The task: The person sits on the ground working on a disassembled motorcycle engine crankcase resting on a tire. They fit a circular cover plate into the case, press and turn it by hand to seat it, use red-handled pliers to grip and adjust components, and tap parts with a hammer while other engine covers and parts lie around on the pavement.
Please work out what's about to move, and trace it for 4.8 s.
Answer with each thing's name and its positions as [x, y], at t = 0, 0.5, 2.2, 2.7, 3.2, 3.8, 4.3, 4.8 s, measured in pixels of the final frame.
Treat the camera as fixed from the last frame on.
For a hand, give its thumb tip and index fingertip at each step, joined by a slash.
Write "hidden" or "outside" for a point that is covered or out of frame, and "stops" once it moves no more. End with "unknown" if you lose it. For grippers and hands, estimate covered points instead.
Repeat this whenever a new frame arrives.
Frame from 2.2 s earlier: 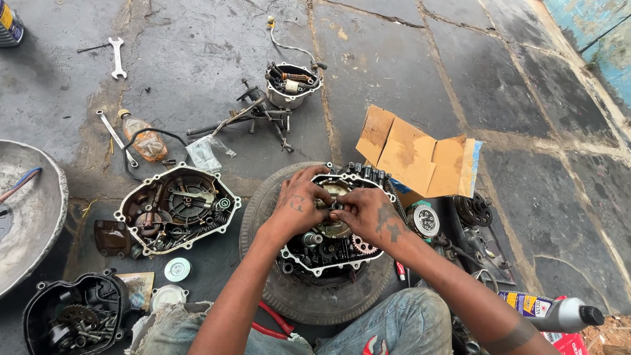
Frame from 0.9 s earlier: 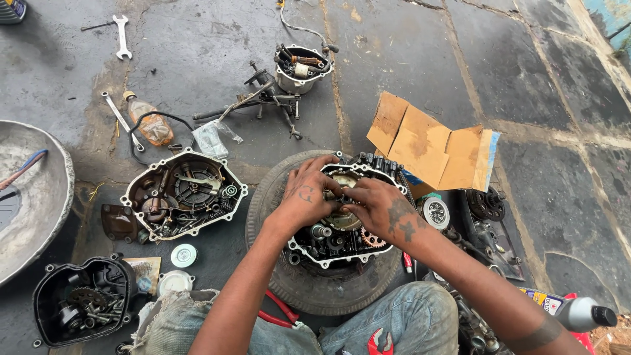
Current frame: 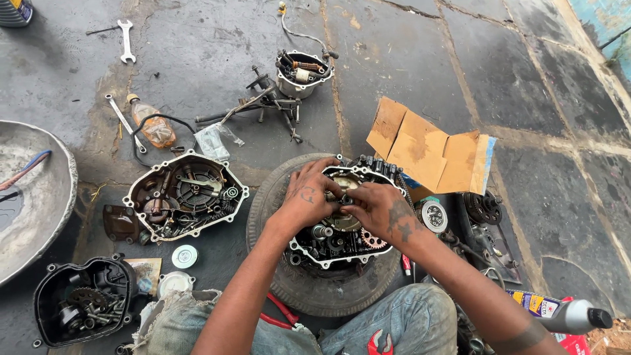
red pliers with blue grips: [380, 345] [380, 345] hidden [392, 336] [371, 237] [369, 228] [363, 233] [362, 234]
left hand: [338, 211]/[340, 199] [341, 213]/[341, 199] [341, 220]/[335, 195] [341, 212]/[331, 197] [344, 211]/[331, 200] [342, 210]/[330, 201] [342, 210]/[334, 196] [343, 211]/[343, 164]

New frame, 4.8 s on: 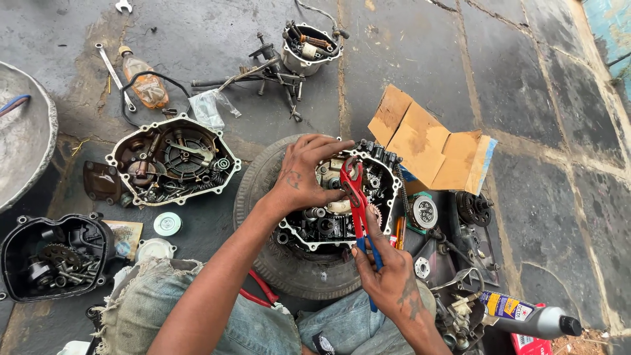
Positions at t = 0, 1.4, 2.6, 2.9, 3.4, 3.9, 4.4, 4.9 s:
red pliers with blue grips: [363, 222] [369, 213] [371, 217] [374, 210] [366, 210] [388, 202] [385, 203] [371, 209]
right hand: [355, 251]/[371, 205] [376, 247]/[376, 204] [373, 252]/[377, 210] [379, 251]/[383, 210] [373, 246]/[372, 200] [385, 234]/[396, 193] [386, 240]/[397, 194] [375, 244]/[379, 201]

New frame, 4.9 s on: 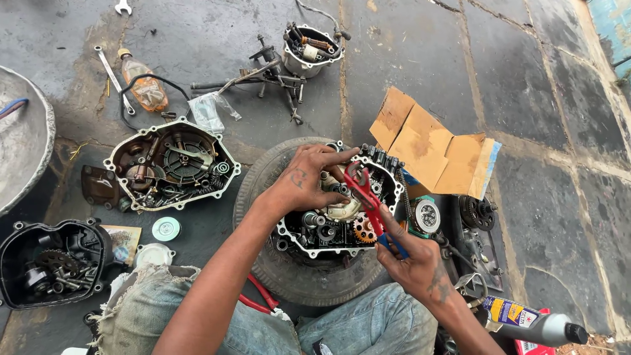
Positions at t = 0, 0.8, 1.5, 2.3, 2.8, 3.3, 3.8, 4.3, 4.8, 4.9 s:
left hand: [345, 203]/[359, 149] [344, 203]/[358, 151] [344, 202]/[357, 143] [341, 202]/[358, 153] [341, 204]/[359, 161] [345, 204]/[355, 164] [345, 205]/[360, 161] [343, 206]/[361, 147] [343, 207]/[362, 154] [340, 205]/[360, 154]
right hand: [379, 249]/[383, 206] [381, 247]/[377, 201] [382, 245]/[376, 204] [387, 242]/[395, 201] [382, 247]/[381, 204] [388, 244]/[394, 199] [387, 243]/[387, 201] [387, 245]/[379, 204] stops

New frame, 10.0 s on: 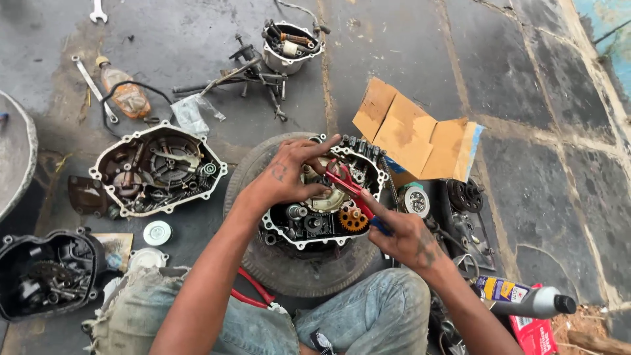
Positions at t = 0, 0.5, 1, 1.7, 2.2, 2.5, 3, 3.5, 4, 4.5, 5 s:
red pliers with blue grips: [362, 201] [411, 331] outside stops
left hand: [326, 196]/[339, 138] [331, 197]/[335, 174] [332, 193]/[332, 172] [324, 191]/[332, 169] [326, 191]/[333, 172] [326, 191]/[331, 173] [323, 188]/[339, 152] [322, 187]/[339, 153] stops
right hand: [371, 236]/[365, 190] [407, 315]/[426, 283] [392, 310]/[397, 291] [333, 193]/[341, 179] [333, 193]/[340, 179] [332, 193]/[338, 176] [330, 193]/[339, 176] [329, 190]/[347, 160] [335, 188]/[344, 156] [327, 188]/[343, 158] [329, 191]/[343, 171]

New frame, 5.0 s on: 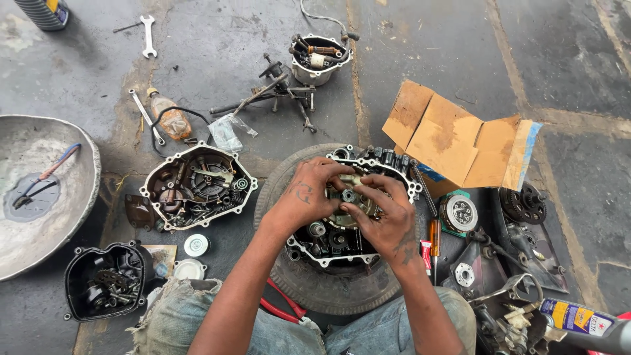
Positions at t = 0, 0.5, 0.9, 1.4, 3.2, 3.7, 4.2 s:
round brass-colored clutch plate: [348, 198] [341, 197] [343, 197] [343, 191] [348, 200] [341, 196] [327, 190]
left hand: [341, 204]/[352, 171] [336, 206]/[344, 182] [333, 198]/[343, 169] [333, 197]/[348, 165] [335, 211]/[334, 181] [337, 208]/[337, 184] [315, 201]/[315, 180]
right hand: [343, 207]/[357, 187] [337, 204]/[349, 187] [337, 202]/[354, 192] [338, 195]/[352, 185] unknown

